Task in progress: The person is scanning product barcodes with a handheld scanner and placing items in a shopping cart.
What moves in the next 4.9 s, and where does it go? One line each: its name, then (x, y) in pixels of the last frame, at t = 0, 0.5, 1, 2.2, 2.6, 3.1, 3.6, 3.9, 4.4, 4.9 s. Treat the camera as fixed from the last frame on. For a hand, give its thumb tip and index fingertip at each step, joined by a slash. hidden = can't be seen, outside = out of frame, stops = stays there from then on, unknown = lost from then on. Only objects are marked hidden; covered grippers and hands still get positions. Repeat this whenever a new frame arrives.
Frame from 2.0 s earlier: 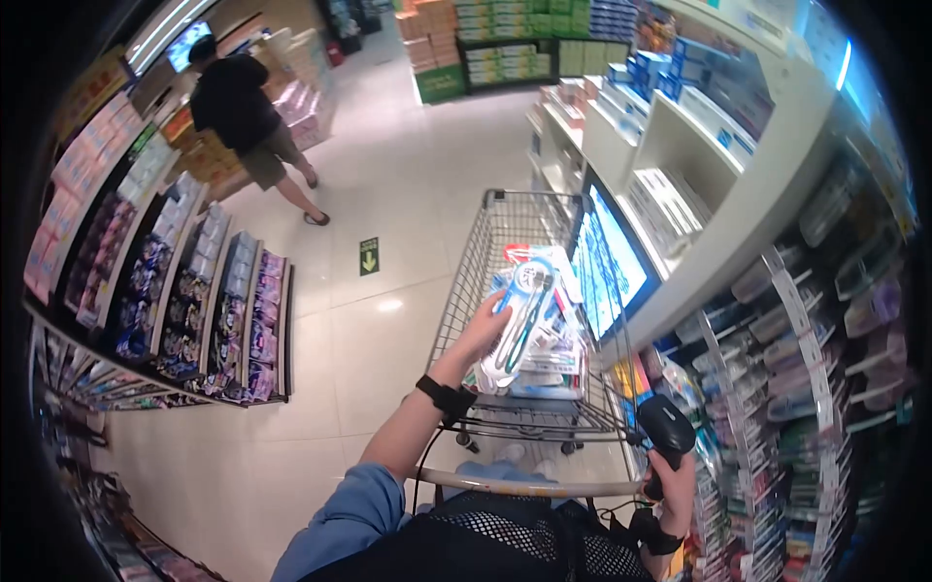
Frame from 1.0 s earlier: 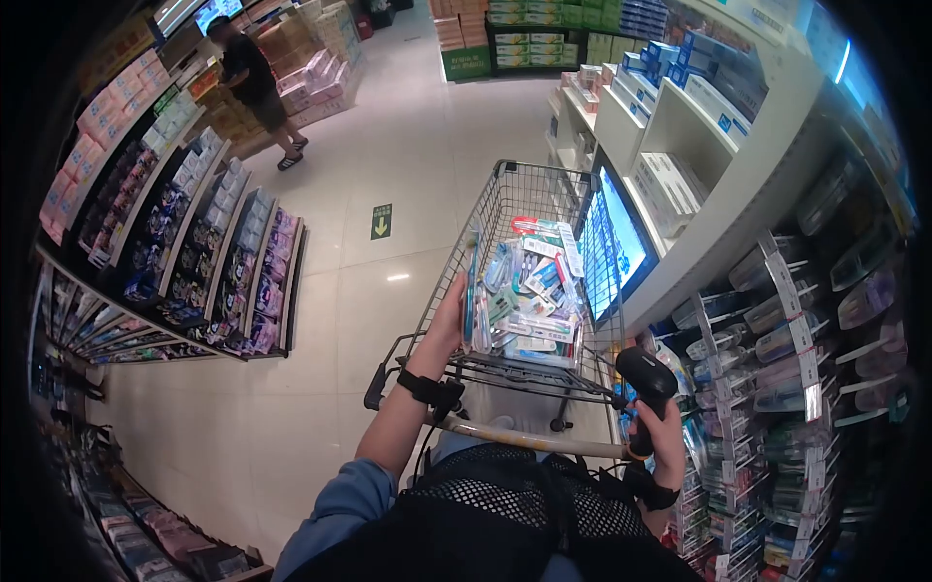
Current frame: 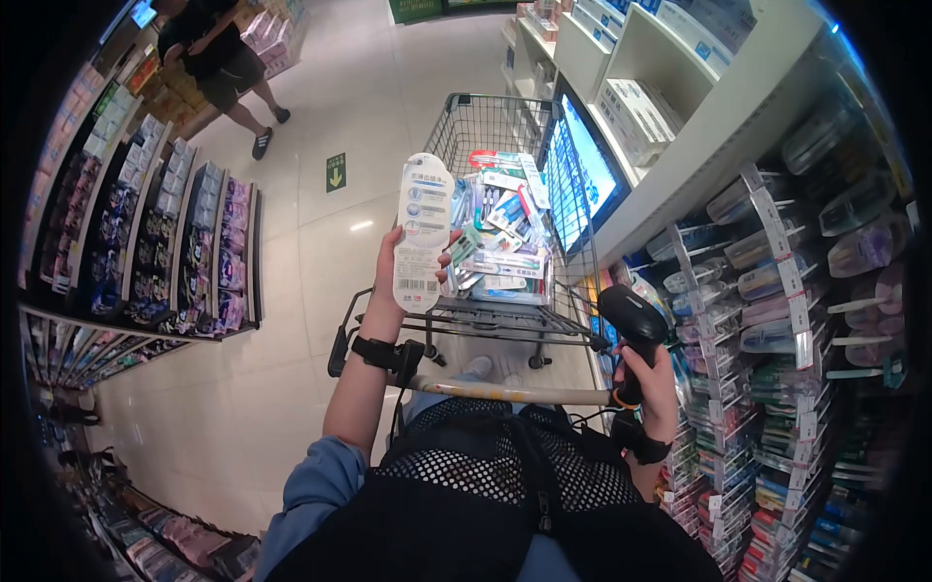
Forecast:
black handheld barcode scanner: (633, 323) (619, 286) (587, 292) (598, 306) (604, 305) (644, 340) (652, 422) (641, 447) (643, 433) (638, 389)
blue rounded toothbrush twin pack: (422, 233) (426, 230) (442, 246) (452, 253) (456, 258) (482, 236) (488, 254) (484, 252) (492, 256) (492, 256)
left hand: (402, 226)/(445, 220) (410, 230)/(452, 218) (445, 244)/(440, 234) (456, 257)/(435, 222) (459, 266)/(437, 224) (479, 208)/(487, 233) (488, 238)/(495, 257) (473, 254)/(476, 258) (506, 192)/(508, 194) (473, 327)/(500, 300)
right hand: (625, 351)/(625, 340) (614, 314)/(607, 303) (583, 329)/(584, 308) (591, 344)/(594, 325) (597, 343)/(600, 323) (631, 368)/(634, 355) (630, 441)/(634, 438) (617, 461)/(622, 460) (616, 445)/(621, 444) (613, 405)/(622, 401)

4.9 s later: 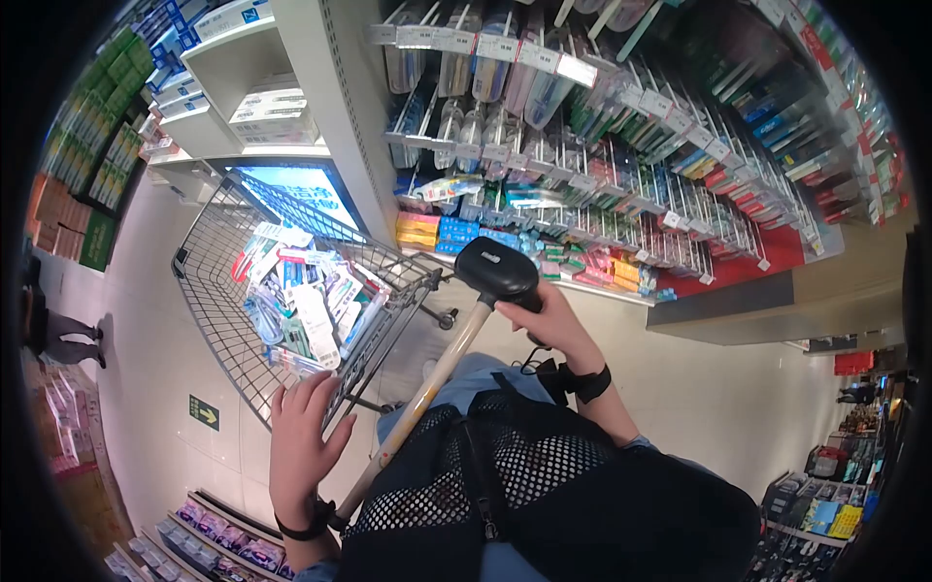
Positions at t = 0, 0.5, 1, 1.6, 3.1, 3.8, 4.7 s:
metal shopping cart: (309, 303) (308, 306) (310, 307) (311, 311) (308, 310) (299, 305) (295, 326)
black handheld barcode scanner: (498, 274) (483, 281) (532, 270) (491, 286) (494, 289) (482, 321) (433, 429)
left hand: (348, 418)/(333, 382) (444, 401)/(432, 369) (441, 392)/(437, 367) (444, 392)/(437, 352) (444, 392)/(442, 343) (422, 416)/(428, 365) (389, 491)/(394, 452)
right hand: (499, 309)/(503, 294) (492, 310)/(486, 289) (531, 309)/(530, 292) (494, 318)/(494, 303) (495, 316)/(496, 300) (476, 353)/(484, 321) (434, 461)/(446, 426)

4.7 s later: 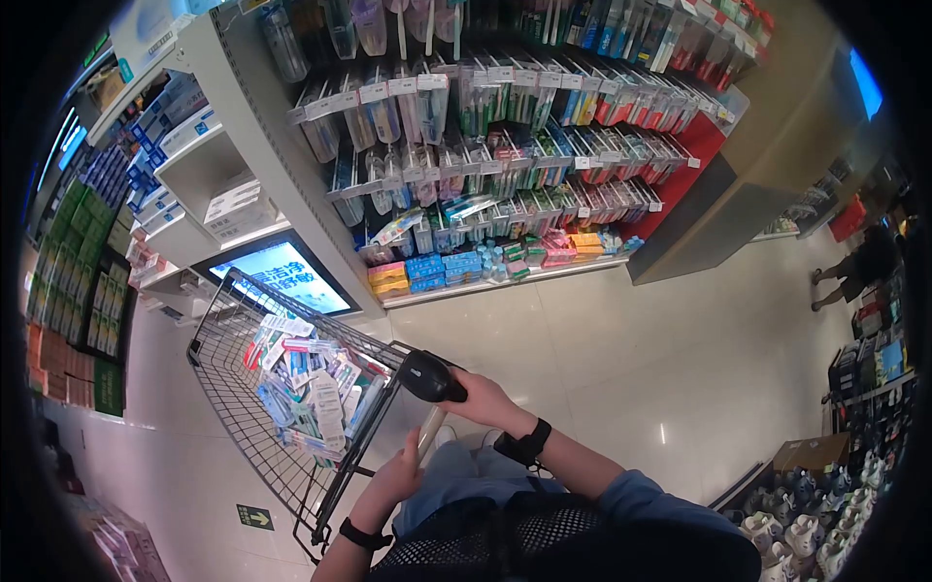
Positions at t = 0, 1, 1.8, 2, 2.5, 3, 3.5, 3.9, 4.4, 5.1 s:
metal shopping cart: (309, 390) (316, 405) (395, 426) (415, 420) (466, 392) (524, 381) (548, 351) (557, 332) (550, 318) (550, 318)
black handheld barcode scanner: (430, 378) (437, 478) (547, 569) (564, 576) (575, 581) (585, 566) (530, 493) (536, 410) (532, 436) (505, 433)
green and lilac toothbrush pack: hidden hidden hidden hidden hidden hidden hidden (453, 102) (472, 104) (482, 109)
left hand: (421, 472)/(412, 429) (404, 541)/(409, 505) outside/(496, 577) outside outside (393, 544)/(401, 533) (388, 412)/(377, 397) (402, 329)/(391, 327) (478, 144)/(470, 139) (482, 105)/(482, 107)
right hand: (441, 407)/(442, 374) (438, 505)/(446, 474) outside/(547, 568) outside/(564, 579) outside (565, 576)/(572, 574) (513, 512)/(525, 505) (519, 429)/(531, 425) (505, 435)/(517, 442) (473, 424)/(487, 439)

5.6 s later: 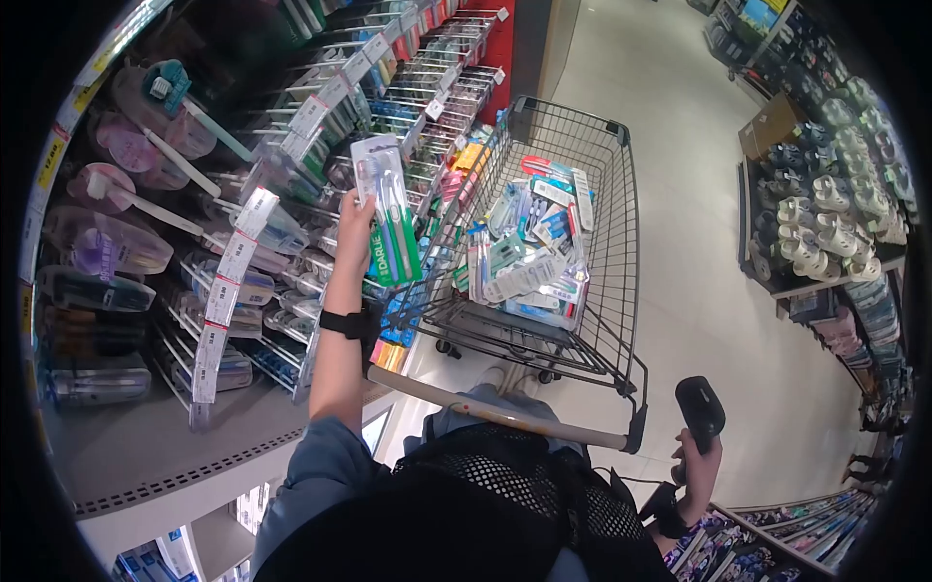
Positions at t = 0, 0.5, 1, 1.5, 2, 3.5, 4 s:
metal shopping cart: (539, 247) (539, 247) (539, 247) (539, 247) (539, 247) (544, 229) (544, 164)
black handheld barcode scanner: (700, 412) (694, 404) (645, 402) (643, 396) (653, 394) (657, 337) (633, 242)
green and lilac toothbrush pack: (387, 211) (511, 284) (540, 247) (536, 243) (522, 258) (547, 159) (547, 159)
left hand: (370, 197)/(372, 188) (543, 250)/(591, 275) (557, 245)/(596, 234) (551, 240)/(586, 225) (544, 239)/(563, 231) (491, 388)/(505, 378) (520, 287)/(535, 274)
right hand: (683, 433)/(689, 425) (674, 431)/(682, 418) (635, 441)/(640, 421) (631, 432)/(636, 411) (638, 428)/(645, 408) (652, 361)/(653, 351) (628, 264)/(634, 253)

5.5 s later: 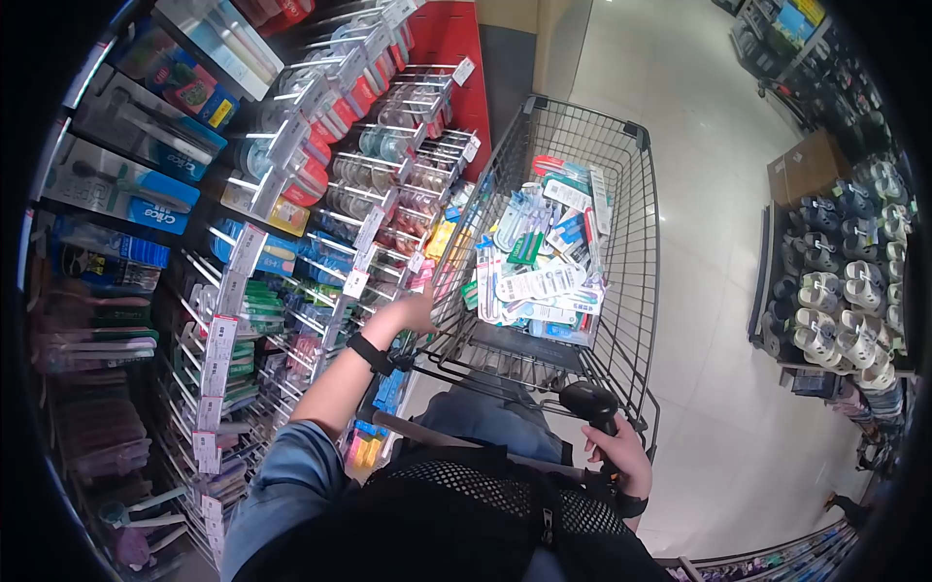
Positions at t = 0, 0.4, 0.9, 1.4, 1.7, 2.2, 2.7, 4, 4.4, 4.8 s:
black handheld barcode scanner: (590, 404) (588, 419) (588, 424) (593, 424) (589, 421) (611, 429) (636, 445) (621, 440) (625, 434) (637, 430)
red and teal toothbrush pack: (288, 172) (288, 172) (291, 167) (318, 180) (334, 202) (501, 303) (568, 347) hidden (583, 361) (589, 335)
left hand: (439, 335)/(422, 282) (425, 289)/(421, 252) (299, 181)/(284, 180) (305, 184)/(308, 178) (319, 194)/(328, 181) (487, 250)/(509, 250) (555, 290)/(585, 307) unknown
right hand: (586, 430)/(592, 428) (582, 440)/(587, 437) (578, 447)/(586, 439) (578, 446)/(589, 437) (577, 444)/(588, 435) (594, 458)/(604, 444) (616, 472)/(625, 459) (599, 472)/(611, 451) (603, 464)/(615, 446) (613, 458)/(621, 449)

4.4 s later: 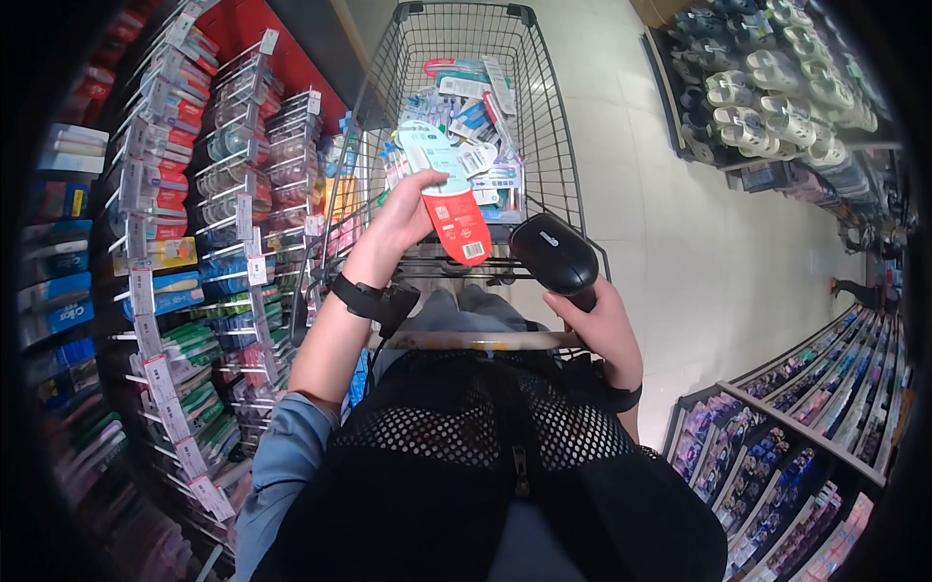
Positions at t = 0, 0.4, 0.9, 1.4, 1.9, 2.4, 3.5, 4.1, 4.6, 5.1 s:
metal shopping cart: (460, 153) (460, 153) (460, 153) (453, 133) (458, 116) (455, 94) (461, 70) stops
black handheld barcode scanner: (555, 258) (568, 250) (570, 233) (543, 211) (548, 169) (511, 127) (520, 109) (517, 109) (519, 107) (535, 94)
red and teal toothbrush pack: (444, 194) (461, 175) (457, 57) stops
white rectangular toothbrush twin pack: (68, 148) (68, 148) (68, 148) (68, 148) (68, 148) (68, 148) hidden hidden (139, 97) (374, 37)
left hand: (437, 169)/(455, 162) (451, 177)/(456, 161) (351, 214)/(360, 195) (413, 329)/(416, 306) (423, 292)/(428, 268) (407, 231)/(415, 225) unknown
right hand: (548, 300)/(554, 276) (558, 290)/(565, 278) (563, 268)/(567, 262) (542, 246)/(548, 236) (549, 204)/(553, 194) (517, 154)/(522, 147) (528, 133)/(529, 129) (527, 130)/(529, 130) (527, 129)/(531, 127) (536, 118)/(540, 115)

